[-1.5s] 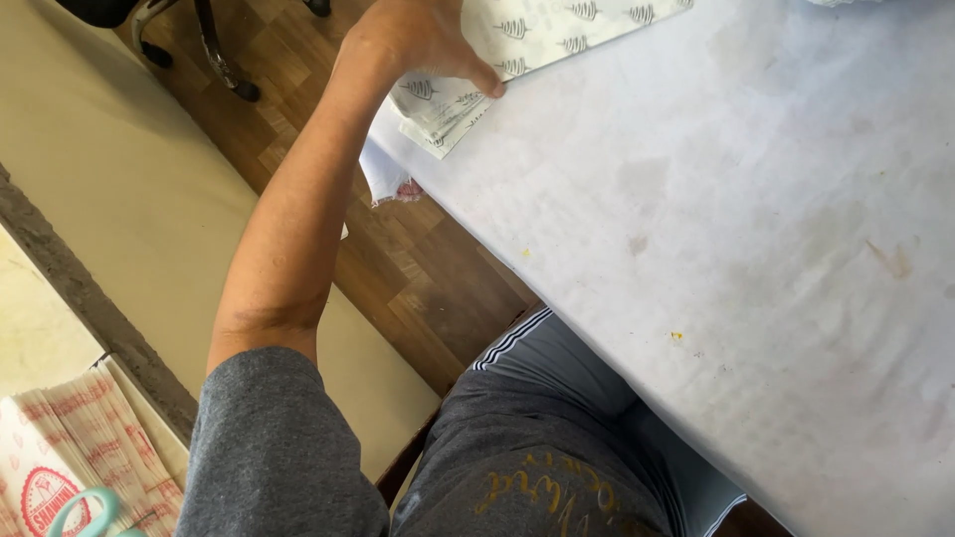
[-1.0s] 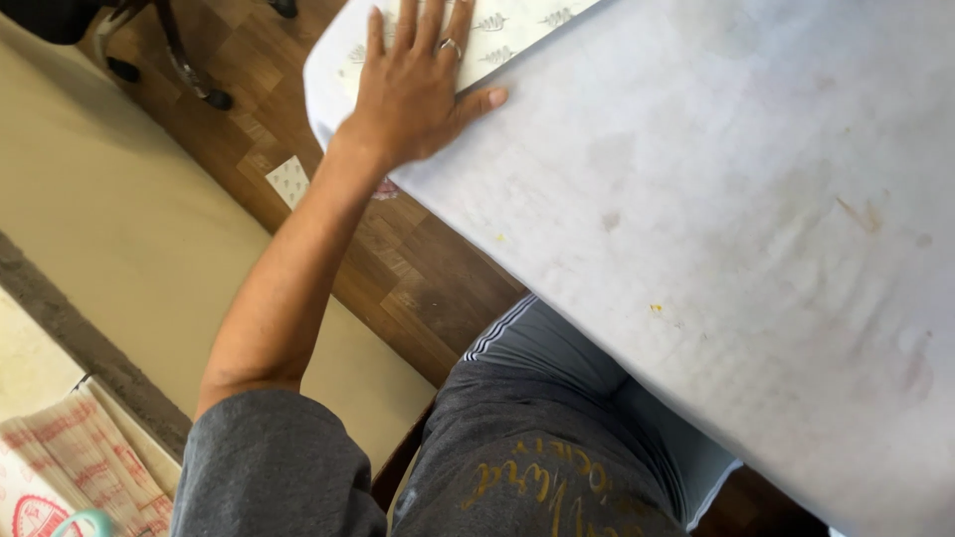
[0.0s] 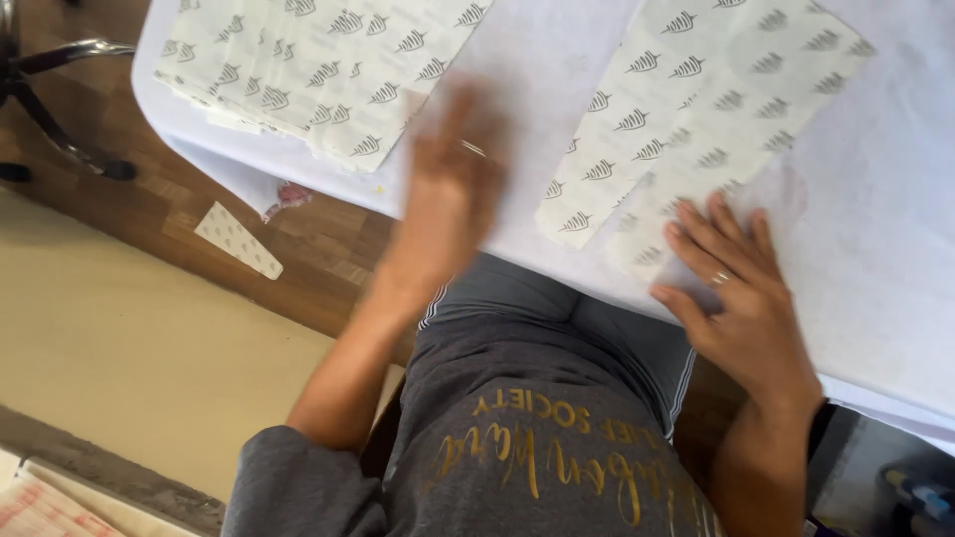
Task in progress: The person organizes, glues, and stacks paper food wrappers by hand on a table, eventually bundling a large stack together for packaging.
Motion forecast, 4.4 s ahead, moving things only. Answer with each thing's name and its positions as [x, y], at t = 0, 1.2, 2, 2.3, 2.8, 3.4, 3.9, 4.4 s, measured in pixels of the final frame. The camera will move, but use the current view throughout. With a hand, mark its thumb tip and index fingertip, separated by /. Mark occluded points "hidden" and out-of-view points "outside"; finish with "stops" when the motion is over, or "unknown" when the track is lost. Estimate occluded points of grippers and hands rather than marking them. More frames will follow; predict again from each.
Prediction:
tapered printed paper wrapper: [739, 122] [830, 196] [831, 199] [873, 206] [897, 218] [897, 218] [897, 218] [901, 201]
tapered printed paper wrapper: [634, 107] [634, 107] [634, 107] [645, 121] [761, 189] [760, 190] [770, 190] [782, 179]
tapered printed paper wrapper: hidden [626, 93] [626, 93] [626, 93] [626, 93] [626, 93] [626, 93] [702, 134]
left hand: [512, 160]/[510, 110] [744, 323]/[762, 306] [748, 301]/[762, 300] [674, 253]/[702, 217] [745, 326]/[763, 280] [743, 299]/[745, 295] [723, 283]/[744, 283] [724, 293]/[703, 211]
right hand: [650, 288]/[667, 228] [756, 328]/[778, 317] [791, 317]/[802, 308] [791, 319]/[812, 304] [744, 328]/[774, 302] [769, 305]/[770, 309] [775, 303]/[775, 301] [760, 307]/[763, 288]

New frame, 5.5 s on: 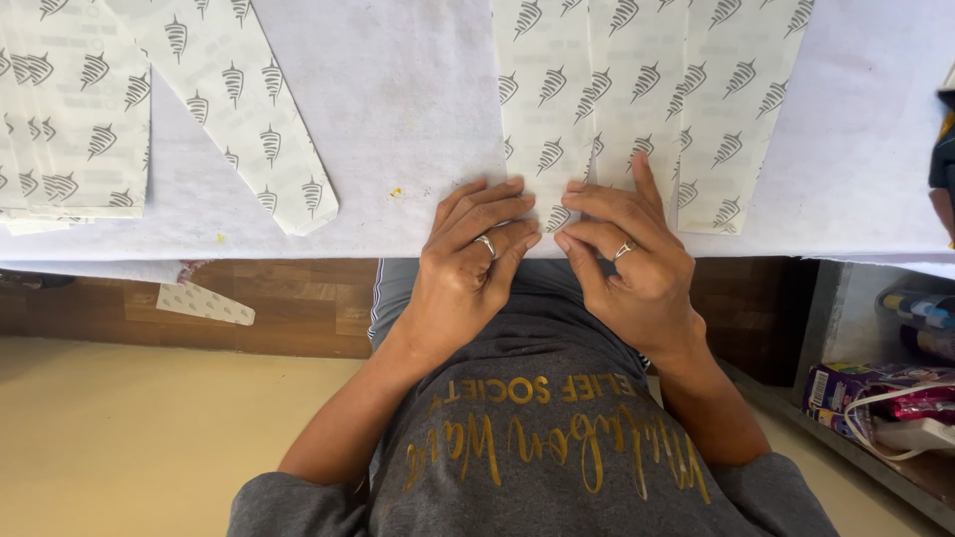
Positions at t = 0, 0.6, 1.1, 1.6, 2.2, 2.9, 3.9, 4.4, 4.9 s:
tapered printed paper wrapper: [739, 87] [739, 87] [739, 87] [739, 87] [739, 87] [739, 87] [766, 85] [757, 89] [758, 90]
tapered printed paper wrapper: [543, 92] [547, 79] [546, 77] [542, 90] [542, 90] [586, 86] [548, 94] stops
tapered printed paper wrapper: [239, 97] [233, 99] [449, 83] [449, 95] [443, 84] [475, 94] stops
white glue bottle with red tip: hidden hidden hidden hidden hidden outside outside [922, 245] [925, 248]
left hand: [534, 234]/[539, 230] [372, 192]/[366, 152] [516, 225]/[496, 161] [447, 255]/[441, 216] [435, 240]/[430, 228] [439, 234]/[474, 223] [725, 228]/[716, 227] [705, 256]/[723, 217] [703, 256]/[722, 217]
right hand: [559, 227]/[565, 235] [570, 230]/[551, 220] [573, 233]/[543, 218] [456, 253]/[456, 232] [455, 233]/[460, 245] [575, 226]/[576, 214] [890, 273]/outside [854, 264]/[941, 232] [859, 266]/[954, 231]

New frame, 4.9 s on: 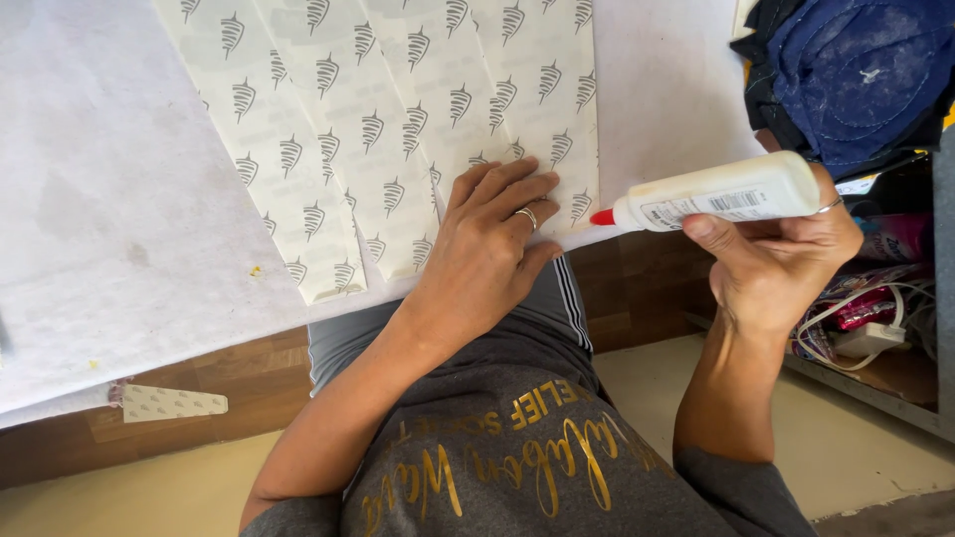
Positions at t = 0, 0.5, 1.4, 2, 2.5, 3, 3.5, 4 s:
white glue bottle with red tip: [713, 195] [727, 197] [753, 202] [559, 225] [623, 215] [621, 214] [517, 231] [496, 235]
left hand: [555, 247]/[552, 208] [562, 242]/[550, 210] [517, 203]/[534, 190] [486, 274]/[479, 220] [480, 239]/[476, 225] [436, 235]/[473, 219] [397, 279]/[386, 243] [395, 287]/[380, 246]
right hand: [686, 220]/[752, 168] [710, 222]/[768, 175] [733, 213]/[773, 186] [551, 248]/[595, 207] [611, 237]/[660, 197] [613, 236]/[662, 199] [510, 256]/[550, 212] [487, 254]/[521, 213]

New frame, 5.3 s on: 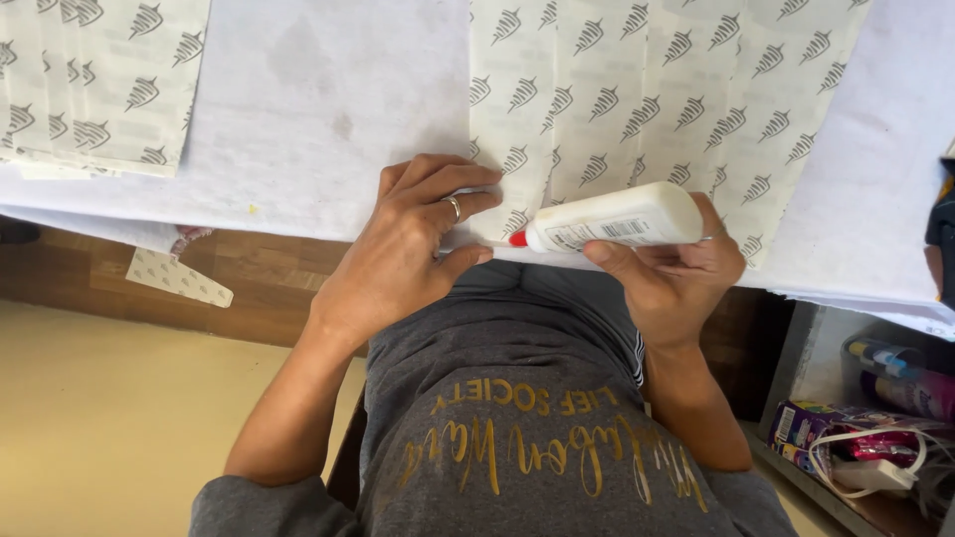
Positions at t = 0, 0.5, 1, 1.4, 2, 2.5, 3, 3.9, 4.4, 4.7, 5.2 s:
tapered printed paper wrapper: [779, 119] [779, 119] [779, 119] [779, 119] [784, 125] [785, 137] [787, 147] [786, 141] [800, 138] [838, 131] [838, 131]
white glue bottle with red tip: [612, 221] [644, 221] [601, 224] [951, 222] outside stops
left hand: [490, 253]/[500, 200] [498, 237]/[500, 200] [458, 216]/[502, 199] [501, 205]/[539, 196] [767, 269]/[781, 244] [750, 274]/[755, 263] [758, 249]/[760, 258] [734, 253]/[778, 236] [727, 264]/[764, 260] [683, 259]/[692, 236] [683, 262]/[677, 253]
right hand: [590, 237]/[634, 216] [619, 238]/[667, 210] [582, 240]/[624, 212] outside [794, 285]/[822, 254] [821, 277]/[818, 271] [813, 254]/[840, 266] [822, 244]/[846, 247] [813, 259]/[816, 231] [749, 264]/[771, 235] [737, 267]/[746, 256]

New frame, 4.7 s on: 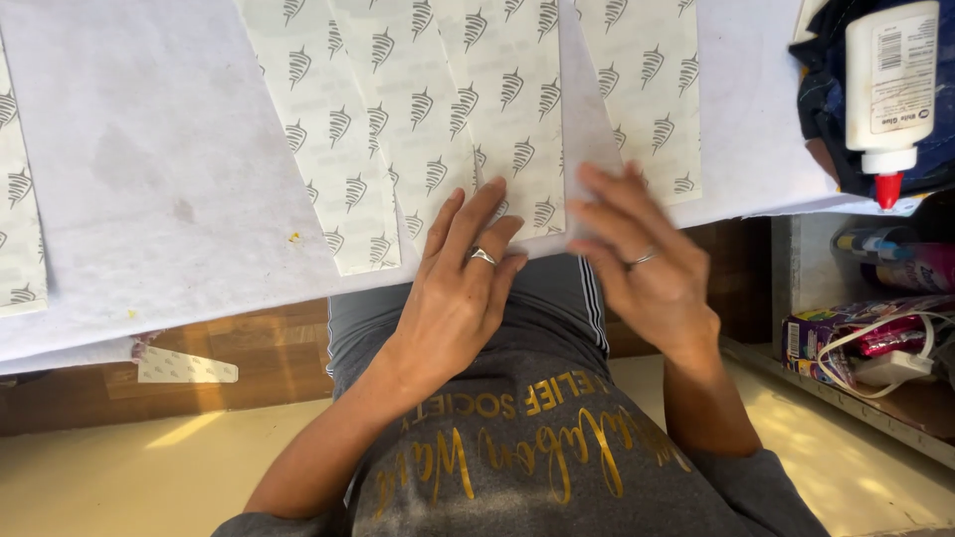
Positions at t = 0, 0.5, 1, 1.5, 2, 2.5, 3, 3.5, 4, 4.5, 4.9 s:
tapered printed paper wrapper: [507, 95] [519, 105] [519, 105] [517, 106] [519, 107] [517, 99] [515, 100] [328, 180] [512, 95] [576, 93] [578, 94]
tapered printed paper wrapper: [418, 113] [418, 113] [418, 113] [418, 113] [418, 113] [418, 113] [418, 113] [418, 113] [436, 126] stops
left hand: [516, 250]/[514, 225] [521, 251]/[516, 243] [519, 230]/[516, 241] [506, 231]/[510, 217] [508, 228]/[512, 211] [503, 233]/[515, 215] [497, 234]/[517, 219] [425, 274]/[410, 252] [451, 272]/[438, 264] [459, 265]/[444, 240] [457, 266]/[448, 255]
right hand: [580, 235]/[582, 203] [574, 240]/[575, 229] [577, 216]/[577, 219] [559, 210]/[575, 205] [568, 211]/[574, 210] [563, 212]/[574, 208] [586, 208]/[570, 206] [505, 241]/[479, 222] [536, 241]/[549, 183] [521, 252]/[553, 194] [498, 262]/[489, 241]

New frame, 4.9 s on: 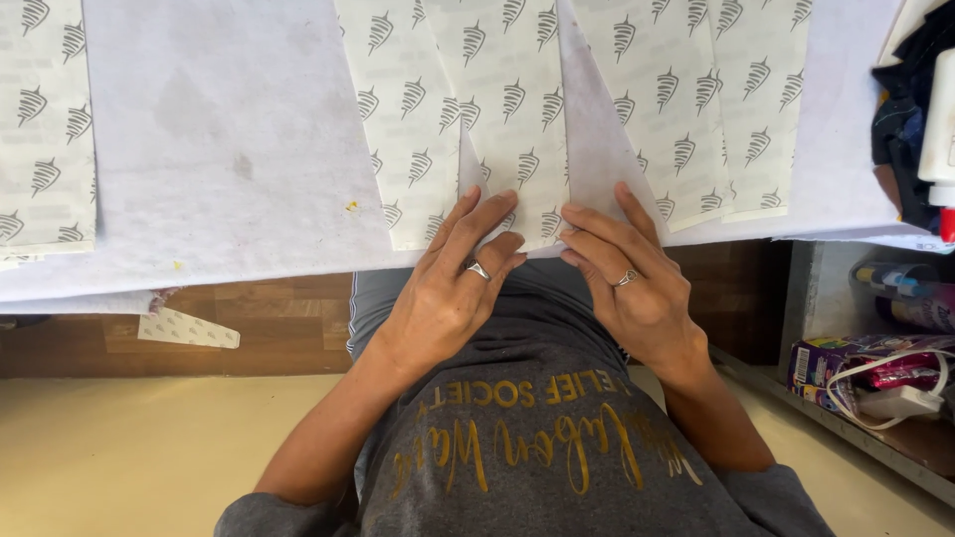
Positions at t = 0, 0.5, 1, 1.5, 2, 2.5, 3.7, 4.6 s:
left hand: [524, 252]/[517, 239] [504, 247]/[498, 247] [503, 235]/[496, 232] [499, 231]/[493, 240] [499, 225]/[496, 217] [489, 229]/[489, 221] [387, 251]/[384, 255] [417, 243]/[370, 229]
right hand: [562, 252]/[559, 230] [552, 243]/[551, 229] [548, 235]/[551, 234] [543, 223]/[558, 232] [546, 218]/[554, 219] [528, 220]/[551, 216] [432, 245]/[440, 251] [433, 231]/[427, 218]

